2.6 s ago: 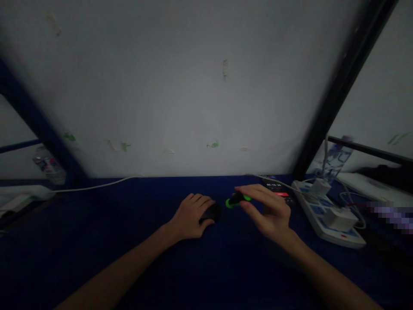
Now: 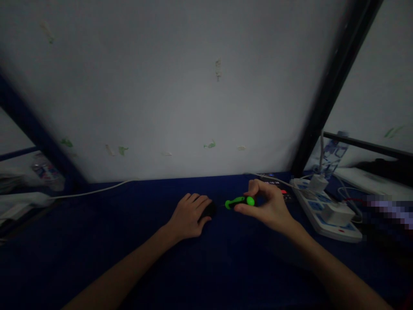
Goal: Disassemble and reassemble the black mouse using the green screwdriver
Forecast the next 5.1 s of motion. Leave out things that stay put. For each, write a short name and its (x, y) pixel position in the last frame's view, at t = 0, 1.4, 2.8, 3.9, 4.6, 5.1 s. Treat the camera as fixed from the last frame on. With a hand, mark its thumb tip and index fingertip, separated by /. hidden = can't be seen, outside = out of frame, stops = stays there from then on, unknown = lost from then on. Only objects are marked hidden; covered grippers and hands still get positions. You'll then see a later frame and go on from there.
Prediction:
green and black screwdriver: (234, 203) (227, 192) (216, 198) stops
left hand: (210, 217)/(213, 202) (204, 211)/(206, 203) (185, 194)/(186, 188) (185, 195)/(186, 188) (185, 194)/(187, 186) (206, 213)/(205, 205)
right hand: (233, 208)/(252, 203) (231, 198)/(233, 191) (227, 208)/(230, 189) (226, 207)/(230, 189) unknown

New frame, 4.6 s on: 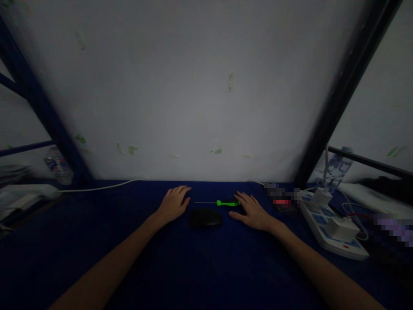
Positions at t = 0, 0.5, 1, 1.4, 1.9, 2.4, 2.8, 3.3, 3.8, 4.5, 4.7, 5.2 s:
green and black screwdriver: (220, 203) (220, 203) (220, 203) (220, 203) (230, 192) (246, 194) (247, 195) (246, 196) (245, 205) (243, 198) stops
left hand: (189, 197)/(192, 190) (211, 218)/(209, 210) (211, 231)/(211, 212) (210, 235)/(220, 216) (208, 228)/(220, 218) (213, 235)/(224, 225) (213, 235)/(225, 226) (213, 234)/(225, 227) (214, 234)/(225, 228) (210, 228)/(220, 223) (208, 225)/(218, 220) (207, 226)/(218, 221)

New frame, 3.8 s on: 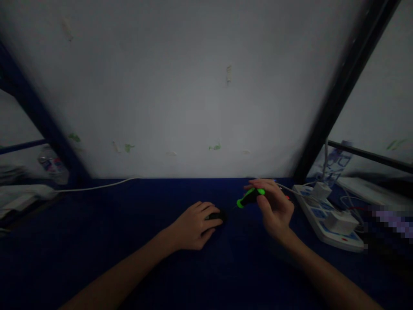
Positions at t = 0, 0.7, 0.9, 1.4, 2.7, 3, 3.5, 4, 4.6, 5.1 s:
black computer mouse: (210, 219) (207, 214) (203, 212) stops
green and black screwdriver: (245, 201) (242, 195) (239, 194) stops
left hand: (214, 231)/(225, 224) (210, 225)/(220, 219) (207, 222)/(217, 217) stops
right hand: (258, 195)/(254, 187) (257, 186)/(255, 175) (253, 188)/(250, 178) (256, 186)/(252, 175) (251, 187)/(251, 176) (250, 189)/(251, 179) (254, 188)/(253, 176) (250, 189)/(251, 178) (252, 188)/(252, 179) (255, 187)/(253, 178)

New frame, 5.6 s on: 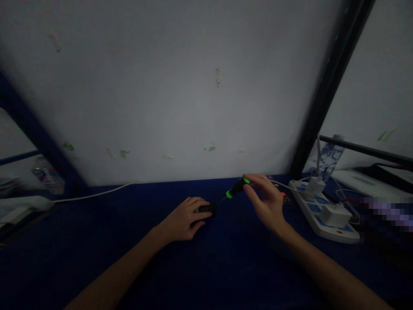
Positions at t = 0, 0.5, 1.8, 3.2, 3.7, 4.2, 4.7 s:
green and black screwdriver: (232, 192) (233, 193) (233, 192) (233, 192) (238, 191) (228, 201) (219, 213)
left hand: (203, 222)/(214, 216) (204, 222)/(214, 216) (204, 223)/(215, 216) (204, 224)/(215, 217) (207, 228)/(217, 219) (203, 224)/(212, 216) (198, 221)/(210, 208)
right hand: (247, 186)/(244, 177) (246, 187)/(244, 179) (243, 188)/(245, 176) (243, 189)/(246, 176) (245, 194)/(255, 177) (230, 211)/(224, 202) (228, 229)/(215, 229)

